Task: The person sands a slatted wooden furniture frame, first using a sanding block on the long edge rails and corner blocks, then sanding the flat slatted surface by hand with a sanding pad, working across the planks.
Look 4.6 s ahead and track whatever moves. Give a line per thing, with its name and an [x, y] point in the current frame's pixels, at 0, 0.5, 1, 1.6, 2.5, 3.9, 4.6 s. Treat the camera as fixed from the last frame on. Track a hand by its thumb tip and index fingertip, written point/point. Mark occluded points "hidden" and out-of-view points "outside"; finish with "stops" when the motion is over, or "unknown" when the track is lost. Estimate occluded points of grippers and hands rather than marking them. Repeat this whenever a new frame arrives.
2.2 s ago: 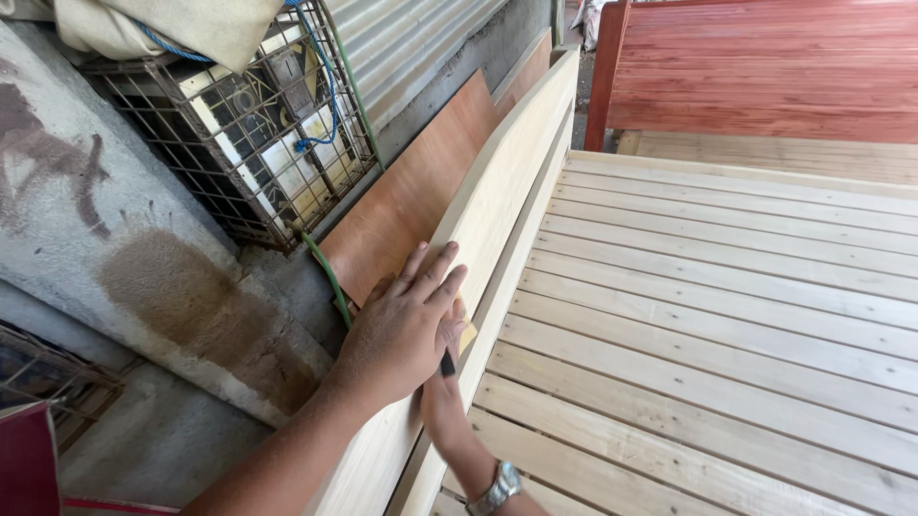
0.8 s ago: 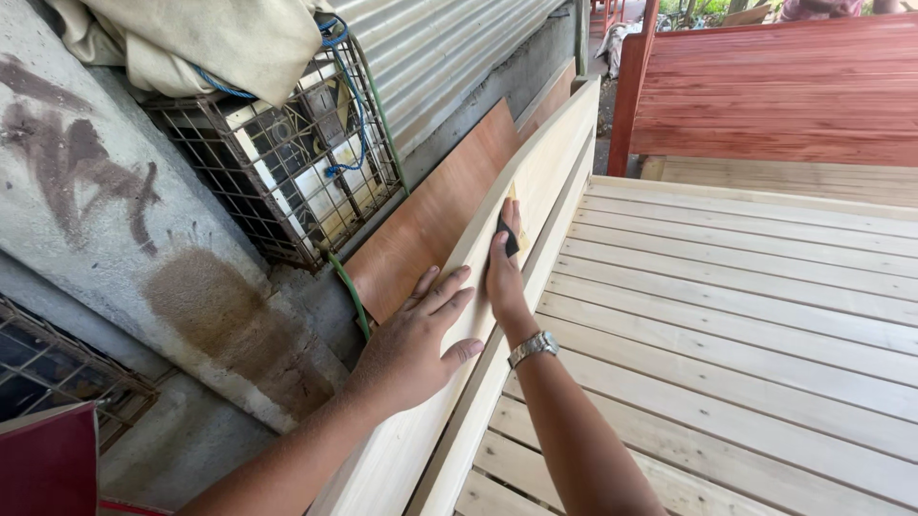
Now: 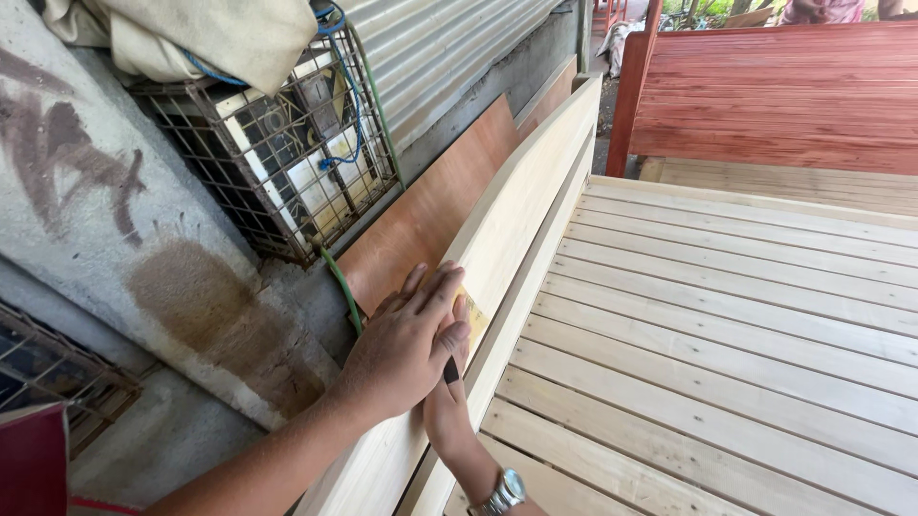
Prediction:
yellow and black sandpaper sheet: [465, 333] [451, 334] [478, 283] [442, 368] [385, 404] outside [471, 329]
left hand: [468, 327]/[454, 264] [428, 278]/[410, 239] [371, 337]/[369, 324] [386, 328]/[383, 320] [373, 388]/[391, 390] [348, 389]/[364, 408] [358, 437]/[363, 440]
right hand: [429, 349]/[441, 305] [419, 362]/[439, 315] [465, 295]/[478, 261] [422, 386]/[446, 340] [369, 442]/[402, 378] outside [456, 336]/[469, 297]

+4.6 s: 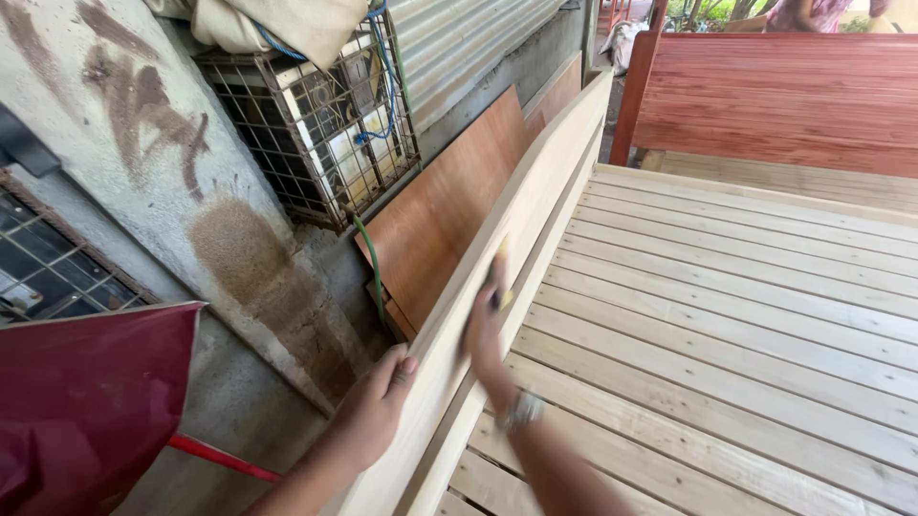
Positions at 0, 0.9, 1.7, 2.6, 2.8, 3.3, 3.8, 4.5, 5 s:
yellow and black sandpaper sheet: [499, 282] [482, 305] [436, 390] [498, 390] [446, 465] [539, 279] [522, 291] [528, 286] [506, 333]
left hand: [410, 359]/[410, 367] [388, 367]/[393, 359] [392, 358]/[404, 351] [413, 343]/[414, 330] [408, 356]/[405, 345] [434, 380]/[395, 376] [450, 380]/[409, 316] [455, 377]/[424, 311] [465, 366]/[430, 305]
right hand: [488, 286]/[497, 256] [466, 314]/[474, 282] [418, 415]/[435, 367] [461, 397]/[451, 362] outside/[398, 504] [509, 296]/[504, 288] [504, 304]/[498, 291] [504, 299]/[496, 287] [483, 351]/[474, 334]

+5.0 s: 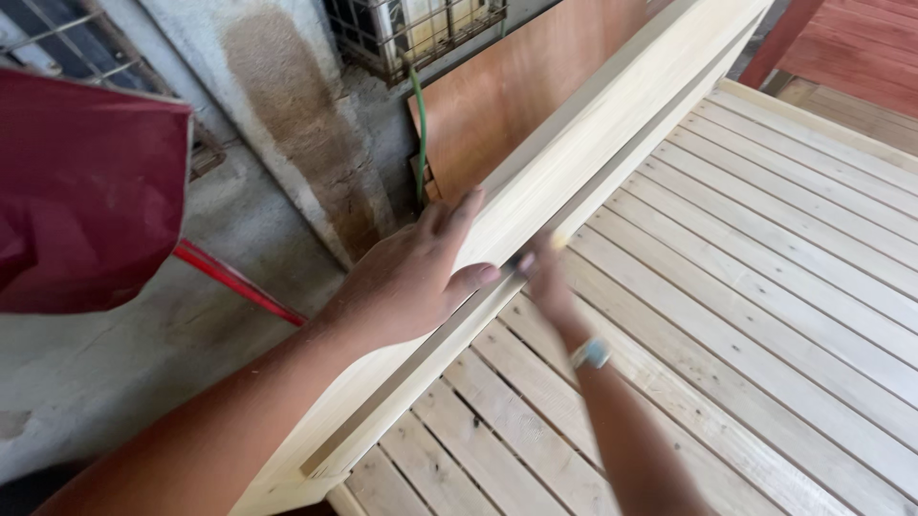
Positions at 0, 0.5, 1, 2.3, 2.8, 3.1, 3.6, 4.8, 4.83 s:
yellow and black sandpaper sheet: [548, 245] [431, 372] [406, 393] [397, 394] [407, 404] [475, 335] [398, 379] [580, 205] [579, 209]
left hand: [492, 268]/[471, 186] [518, 260]/[493, 177] [533, 242]/[510, 169] [317, 470]/[313, 443] [326, 457]/[321, 442] [329, 466]/[319, 453] [375, 510]/[370, 473] [371, 457]/[366, 417] [371, 457]/[367, 418]
right hand: [517, 258]/[512, 237] [388, 423]/[383, 394] [354, 443]/[359, 415] [363, 429]/[359, 398] [359, 440]/[361, 403] [425, 358]/[426, 334] [347, 440]/[347, 404] [544, 220]/[540, 205] [543, 219]/[539, 203]

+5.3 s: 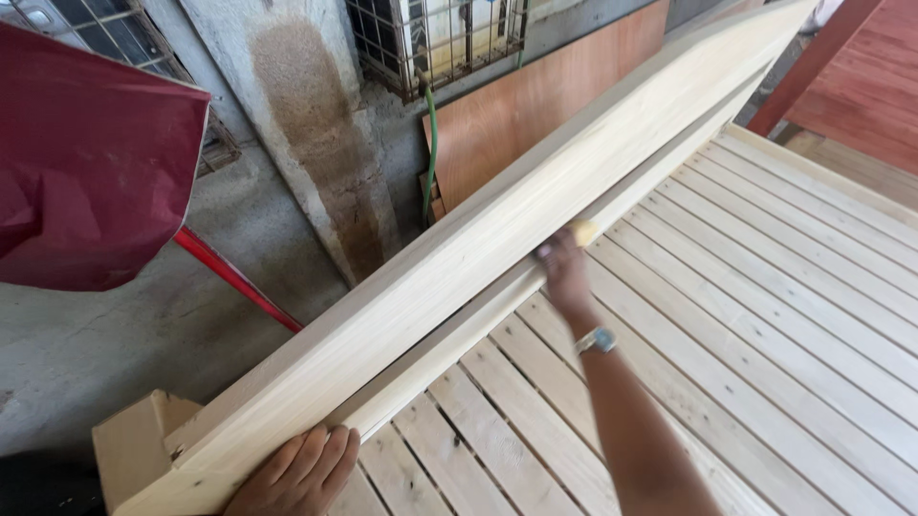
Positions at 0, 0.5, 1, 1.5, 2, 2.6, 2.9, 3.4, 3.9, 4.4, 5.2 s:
yellow and black sandpaper sheet: [575, 234] [394, 376] [506, 279] [489, 300] [526, 296] [556, 282] [549, 293] [601, 251] [412, 410] [410, 393] [493, 332]
left hand: [347, 480]/[346, 437] [340, 481]/[344, 449] [401, 429]/[420, 379] [429, 364]/[454, 319] [431, 364]/[454, 316] [433, 370]/[450, 320] [433, 367]/[456, 316] [436, 367]/[454, 322] [459, 350]/[463, 309] outside/[293, 477] [359, 455]/[383, 408]
right hand: [543, 246]/[540, 237] [335, 423]/[342, 388] [502, 284]/[525, 258] [474, 323]/[502, 297] [514, 298]/[527, 279] [560, 278]/[536, 265] [552, 291]/[534, 281] [607, 241]/[578, 234] [398, 399]/[374, 390] [412, 368]/[396, 359] [497, 315]/[471, 308]

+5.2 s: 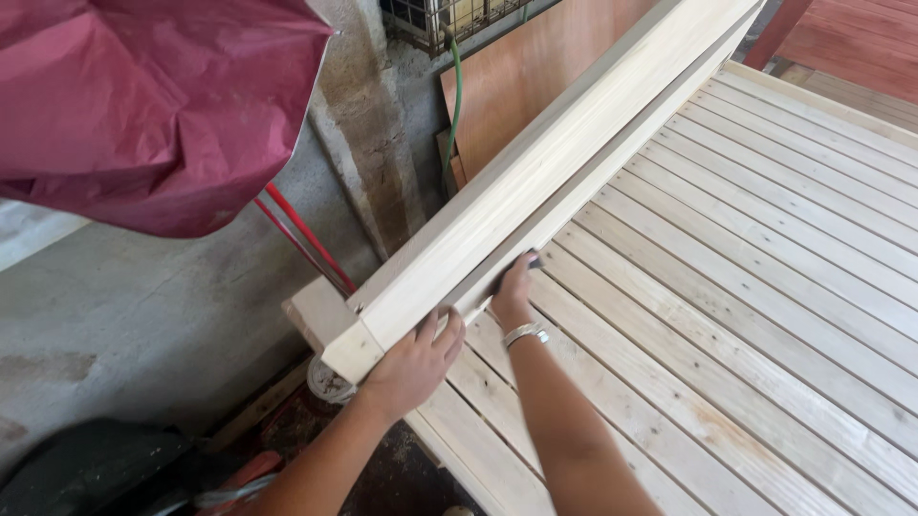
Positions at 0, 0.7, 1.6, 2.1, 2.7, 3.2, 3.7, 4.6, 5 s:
yellow and black sandpaper sheet: [531, 262] [492, 285] [612, 182] [606, 180] [640, 144] [601, 182] [568, 209] [502, 264] [536, 240]
left hand: [441, 360]/[456, 321] [456, 374]/[456, 337] [509, 272]/[525, 230] [582, 232]/[574, 191] [589, 236]/[562, 188] [584, 217]/[567, 187] [589, 213]/[580, 190] [469, 323]/[474, 299] [489, 368]/[491, 343]
right hand: [535, 245]/[507, 245] [482, 285]/[476, 276] [609, 174]/[607, 170] [601, 177]/[612, 162] [633, 140]/[638, 125] [592, 194]/[597, 173] [493, 264]/[511, 241] [487, 274]/[510, 253] [523, 242]/[538, 231]

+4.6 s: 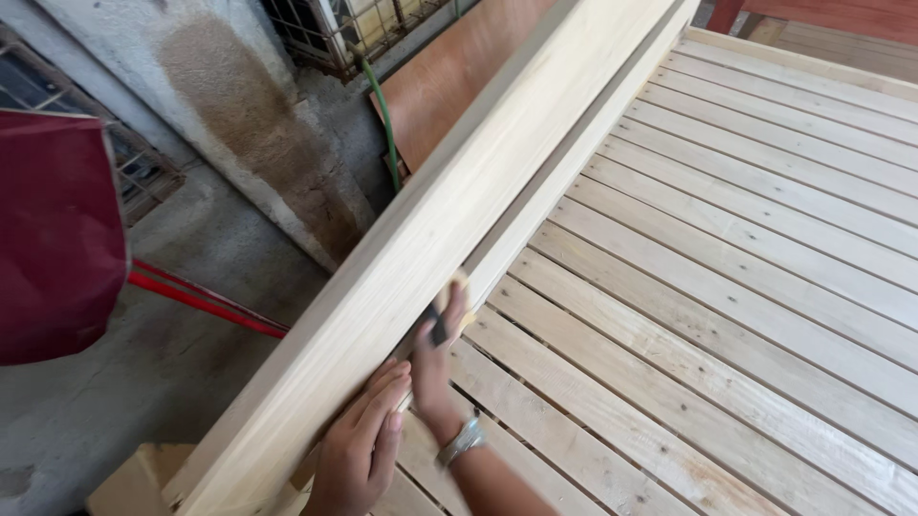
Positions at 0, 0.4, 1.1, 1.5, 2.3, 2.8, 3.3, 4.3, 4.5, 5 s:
yellow and black sandpaper sheet: [448, 310] [486, 272] [480, 300] [347, 448] [392, 474] outside [421, 456] [403, 475] [405, 462] [472, 346]
left hand: [396, 408]/[404, 373] [419, 470]/[424, 431] outside/[338, 503] outside outside outside/[474, 515] [405, 467]/[420, 423] [387, 498]/[369, 453] [390, 482]/[367, 443] [457, 377]/[442, 340]
right hand: [428, 328]/[458, 292] [469, 280]/[489, 259] [472, 296]/[492, 273] [303, 501]/[320, 443] [425, 467]/[394, 452] [500, 495]/[488, 491] [581, 407]/[590, 366] [580, 415]/[586, 376] stops

